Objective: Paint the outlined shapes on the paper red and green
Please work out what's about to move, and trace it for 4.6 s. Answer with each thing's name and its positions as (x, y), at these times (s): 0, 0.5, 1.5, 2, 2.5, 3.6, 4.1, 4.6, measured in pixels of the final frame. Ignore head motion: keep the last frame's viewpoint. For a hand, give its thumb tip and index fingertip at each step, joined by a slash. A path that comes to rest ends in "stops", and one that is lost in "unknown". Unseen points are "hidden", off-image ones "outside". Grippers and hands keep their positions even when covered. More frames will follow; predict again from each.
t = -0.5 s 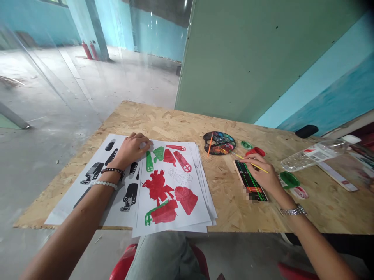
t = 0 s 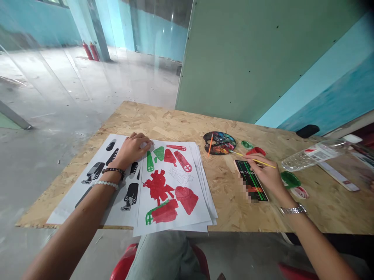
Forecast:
yellow-handled paintbrush: (253, 159) (252, 160) (245, 164) (245, 164) (255, 166) (320, 176) (341, 179) (304, 174)
right hand: (247, 159)/(242, 159) (247, 158)/(243, 158) (244, 164)/(234, 161) (245, 166)/(235, 165) (250, 165)/(243, 166) (312, 176)/(313, 180) (327, 172)/(326, 179) (299, 170)/(292, 168)

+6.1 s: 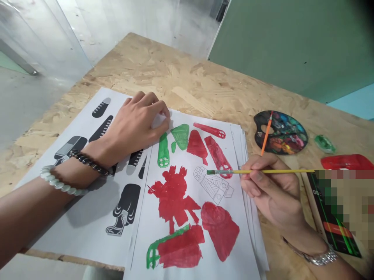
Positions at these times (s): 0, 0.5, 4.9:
yellow-handled paintbrush: (261, 172) (269, 167) (283, 188)
left hand: (166, 121)/(169, 120) (165, 121)/(168, 119) (203, 190)/(206, 186)
right hand: (251, 171)/(256, 173) (265, 170)/(260, 170) (262, 182)/(261, 188)

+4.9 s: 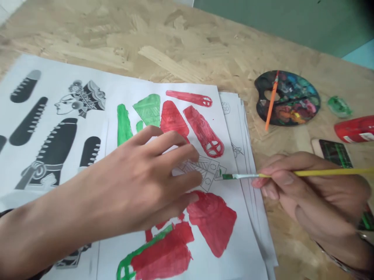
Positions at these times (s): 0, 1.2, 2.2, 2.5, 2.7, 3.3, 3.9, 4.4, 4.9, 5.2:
yellow-handled paintbrush: (301, 173) (336, 189) (310, 183) (308, 182) (309, 183) (304, 187) (300, 190) (297, 189) (295, 188) (293, 187)
right hand: (269, 168)/(267, 175) (296, 181)/(274, 187) (280, 177)/(265, 184) (278, 176)/(265, 183) (279, 176)/(265, 184) (279, 181)/(263, 187) (274, 183)/(261, 190) (278, 186)/(262, 192) (277, 185)/(262, 192) (274, 185)/(259, 190)

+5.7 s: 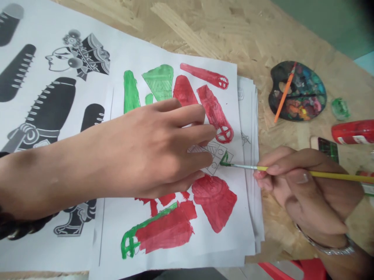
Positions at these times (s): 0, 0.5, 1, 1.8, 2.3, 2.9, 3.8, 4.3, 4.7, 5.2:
yellow-handled paintbrush: (302, 173) (304, 170) (306, 166) (306, 164) (306, 161) (307, 161) (307, 158) stops
left hand: (204, 171)/(203, 162) (204, 164)/(202, 161) (199, 173)/(198, 163) stops
right hand: (284, 168)/(270, 177) (286, 164)/(276, 172) (288, 160)/(282, 170) (278, 157)/(271, 164) (281, 154)/(277, 162) (282, 153)/(276, 160) (284, 151)/(279, 157) (282, 149)/(277, 156) stops

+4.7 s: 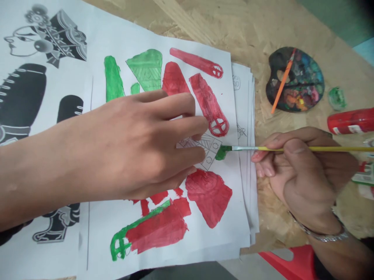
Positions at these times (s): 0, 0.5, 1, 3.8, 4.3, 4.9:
yellow-handled paintbrush: (302, 149) (302, 148) (345, 146) (360, 157) (358, 153) (343, 150)
left hand: (197, 156)/(188, 157) (193, 161)/(188, 158) (197, 165)/(198, 157) unknown
right hand: (279, 142)/(274, 149) (279, 140)/(275, 150) (314, 140)/(300, 144) (281, 151)/(278, 163) (282, 143)/(277, 152) (277, 143)/(275, 151)

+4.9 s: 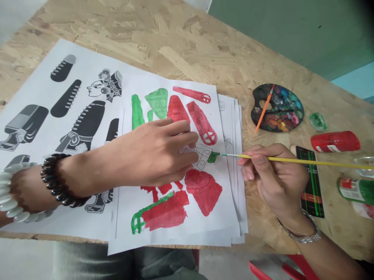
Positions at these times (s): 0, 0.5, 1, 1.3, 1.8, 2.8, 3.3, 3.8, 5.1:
right hand: (252, 154)/(252, 161) (252, 155)/(253, 160) (254, 154)/(254, 160) (256, 154)/(256, 160) (257, 154)/(257, 159) (256, 152)/(255, 160) (257, 152)/(257, 161) (254, 156)/(256, 162) (264, 154)/(261, 162)

